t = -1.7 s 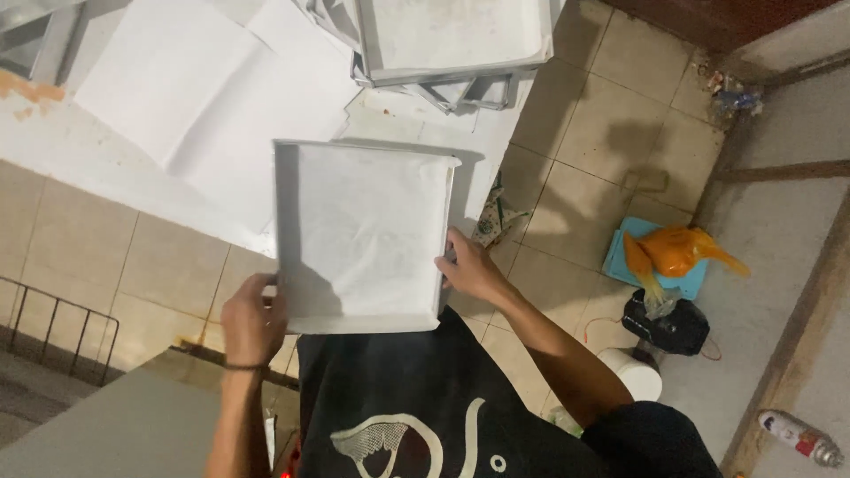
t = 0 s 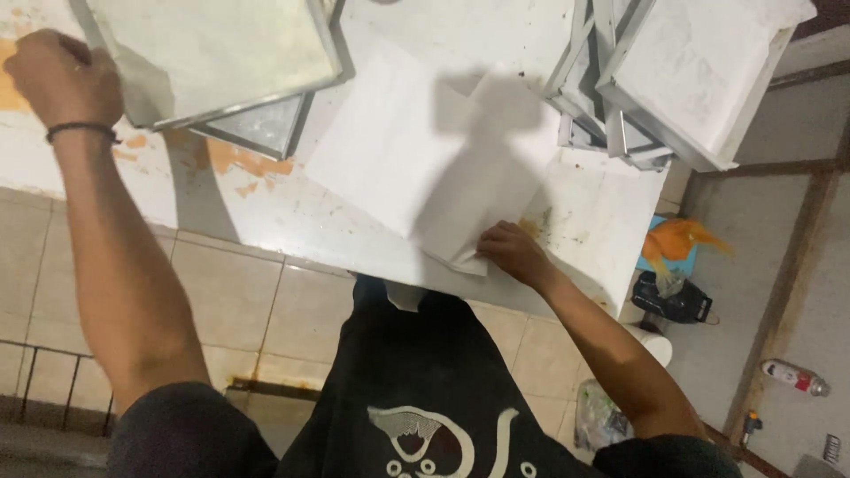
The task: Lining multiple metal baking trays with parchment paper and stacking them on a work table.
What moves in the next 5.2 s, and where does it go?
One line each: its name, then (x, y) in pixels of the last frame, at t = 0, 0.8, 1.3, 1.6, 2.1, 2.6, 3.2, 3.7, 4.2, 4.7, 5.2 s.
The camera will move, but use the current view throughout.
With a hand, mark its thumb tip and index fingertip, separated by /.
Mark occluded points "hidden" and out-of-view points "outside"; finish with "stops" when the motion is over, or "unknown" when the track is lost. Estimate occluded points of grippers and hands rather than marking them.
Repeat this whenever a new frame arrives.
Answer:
square metal baking tray: (212, 53) (315, 201) (409, 336) (541, 289) (591, 290) (610, 273) stops
white parchment paper sheet: (485, 186) (505, 175) (578, 190) (653, 270) (809, 435) (684, 377) (696, 411) (604, 301) (598, 278) (601, 282) (592, 284)
right hand: (477, 252)/(480, 251) (543, 192)/(543, 178) (637, 155)/(639, 147) unknown

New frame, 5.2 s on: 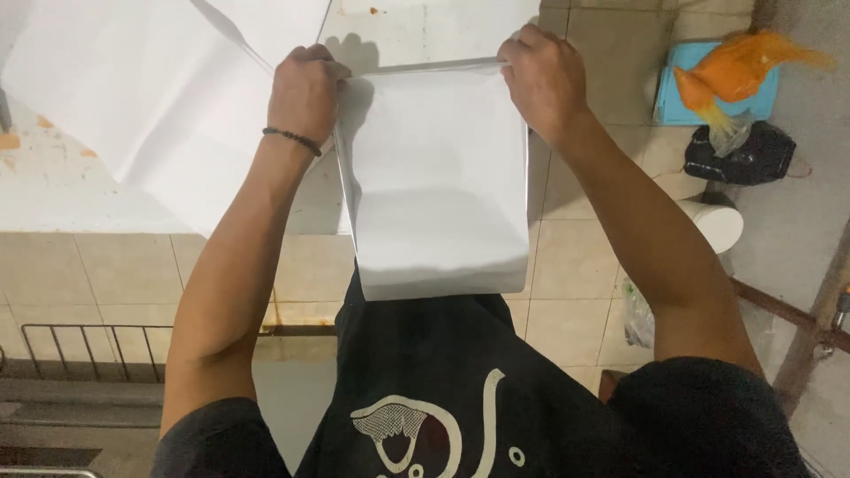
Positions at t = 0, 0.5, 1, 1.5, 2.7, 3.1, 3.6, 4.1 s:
left hand: (322, 81)/(346, 75) (326, 81)/(338, 98) (357, 78)/(354, 72) (340, 76)/(349, 85) (329, 61)/(342, 70) (340, 81)/(349, 70) (361, 118)/(356, 109) (389, 224)/(387, 219)
right hand: (515, 65)/(504, 61) (503, 66)/(517, 78) (492, 71)/(492, 60) (517, 59)/(503, 69) (519, 53)/(497, 59) (486, 74)/(505, 74) (495, 134)/(502, 99) (482, 200)/(490, 193)

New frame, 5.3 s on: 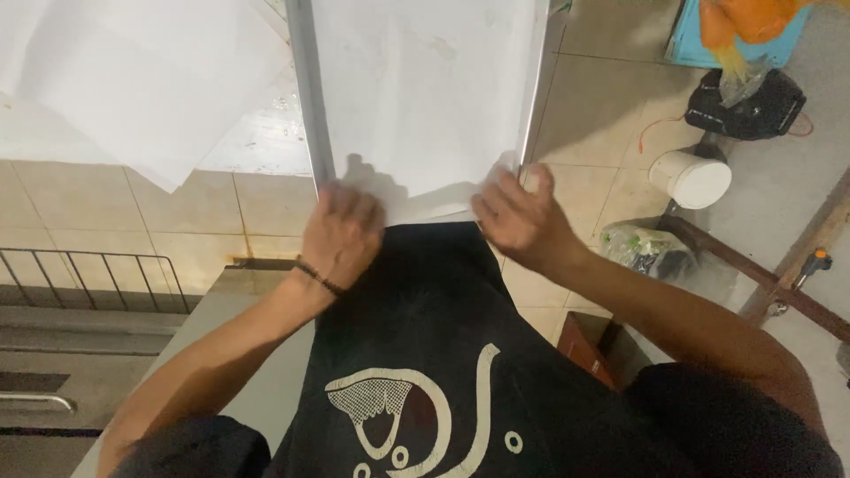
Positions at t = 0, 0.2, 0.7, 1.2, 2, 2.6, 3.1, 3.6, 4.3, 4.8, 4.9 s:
square metal baking tray: (418, 100) (418, 100) (418, 100) (418, 100) (418, 100) (418, 100) (418, 100) (394, 115) (401, 99) stops
white parchment paper sheet: (421, 104) (421, 104) (415, 94) (414, 88) (411, 87) (414, 87) (410, 89) (402, 110) (410, 98) stops
left hand: (377, 219)/(377, 214) (392, 222)/(393, 219) (384, 209)/(384, 201) (369, 216)/(367, 209) (404, 207)/(399, 169) (383, 64)/(373, 10) (337, 6)/outside unknown
right hand: (483, 209)/(484, 213) (477, 211)/(473, 214) (466, 206)/(474, 206) (461, 248)/(474, 196) (443, 208)/(468, 181) (489, 30)/(476, 19) outside outside (484, 56)/(493, 45) (455, 162)/(471, 143) (449, 217)/(450, 220)

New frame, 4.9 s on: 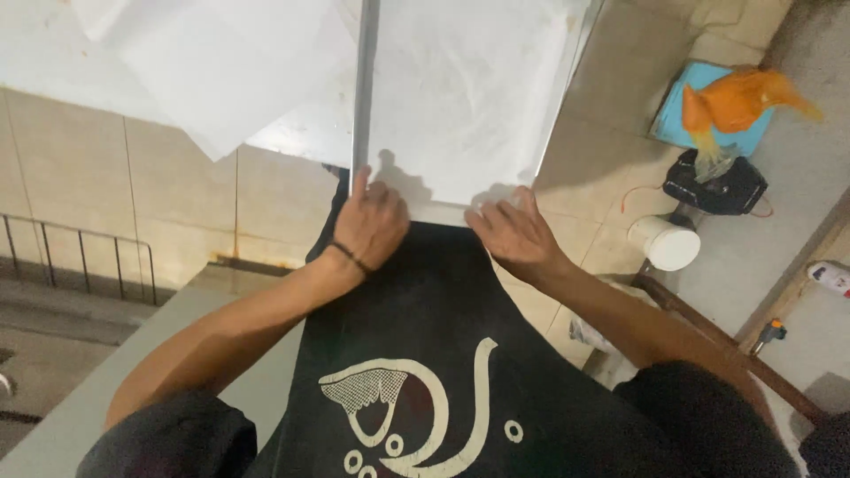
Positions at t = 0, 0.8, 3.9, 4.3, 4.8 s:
square metal baking tray: hidden outside (470, 120) (492, 112) (492, 112)
white parchment paper sheet: hidden outside (737, 325) (624, 282) (544, 192)
left hand: (394, 209)/(390, 208) (355, 155)/(347, 151) outside (581, 156)/(598, 68) (456, 130)/(470, 133)
right hand: (477, 214)/(477, 217) (539, 173)/(542, 173) (804, 298)/(818, 281) (592, 211)/(594, 184) (635, 216)/(634, 224)

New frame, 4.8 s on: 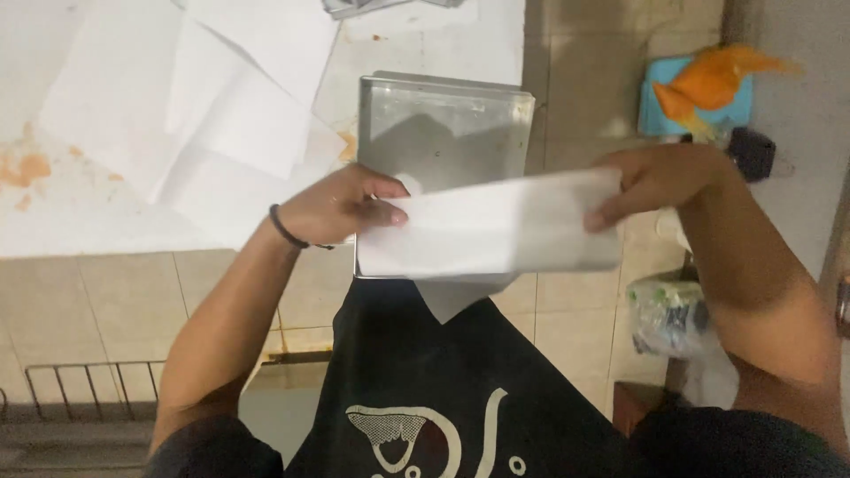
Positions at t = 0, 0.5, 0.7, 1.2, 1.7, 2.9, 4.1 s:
white parchment paper sheet: (491, 232) (450, 215) (444, 190) (442, 192) (443, 195) (443, 190) (443, 175)
left hand: (405, 205)/(419, 203) (391, 127)/(400, 132) (358, 102)/(377, 107) (355, 72)/(369, 80) (356, 81)/(364, 90) (369, 73)/(377, 81) (397, 139)/(401, 133)
right hand: (580, 229)/(585, 235) (525, 152)/(525, 135) (527, 118)/(524, 110) (516, 106)/(535, 88) (550, 113)/(532, 113) (528, 91)/(510, 94) (499, 135)/(501, 129)

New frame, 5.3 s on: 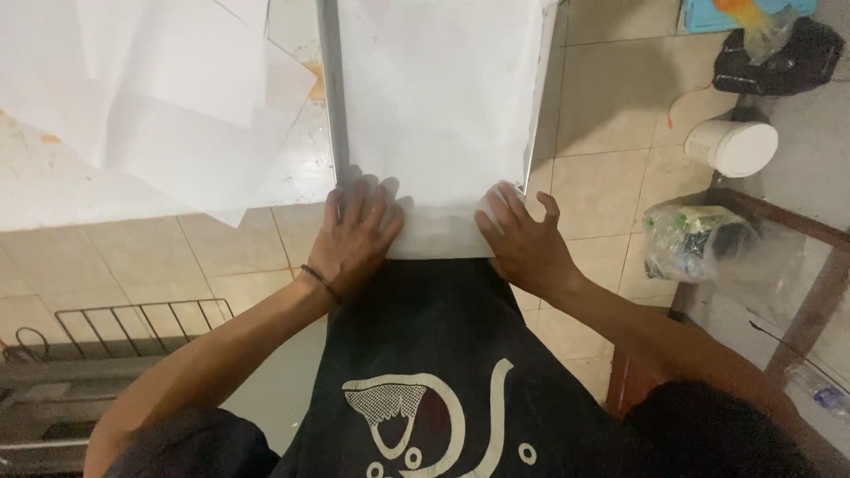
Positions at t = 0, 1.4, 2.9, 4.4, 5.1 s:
square metal baking tray: (436, 106) (436, 106) (436, 106) (436, 106) (424, 94)
white parchment paper sheet: (438, 122) (437, 107) (440, 89) (439, 102) (426, 94)
left hand: (382, 253)/(396, 213) (446, 135)/(443, 109) (434, 213)/(436, 206) (382, 215)/(382, 215) (346, 163)/(334, 156)
right hand: (493, 243)/(477, 211) (487, 127)/(492, 117) (503, 199)/(498, 195) (507, 205)/(504, 202) (515, 153)/(527, 142)

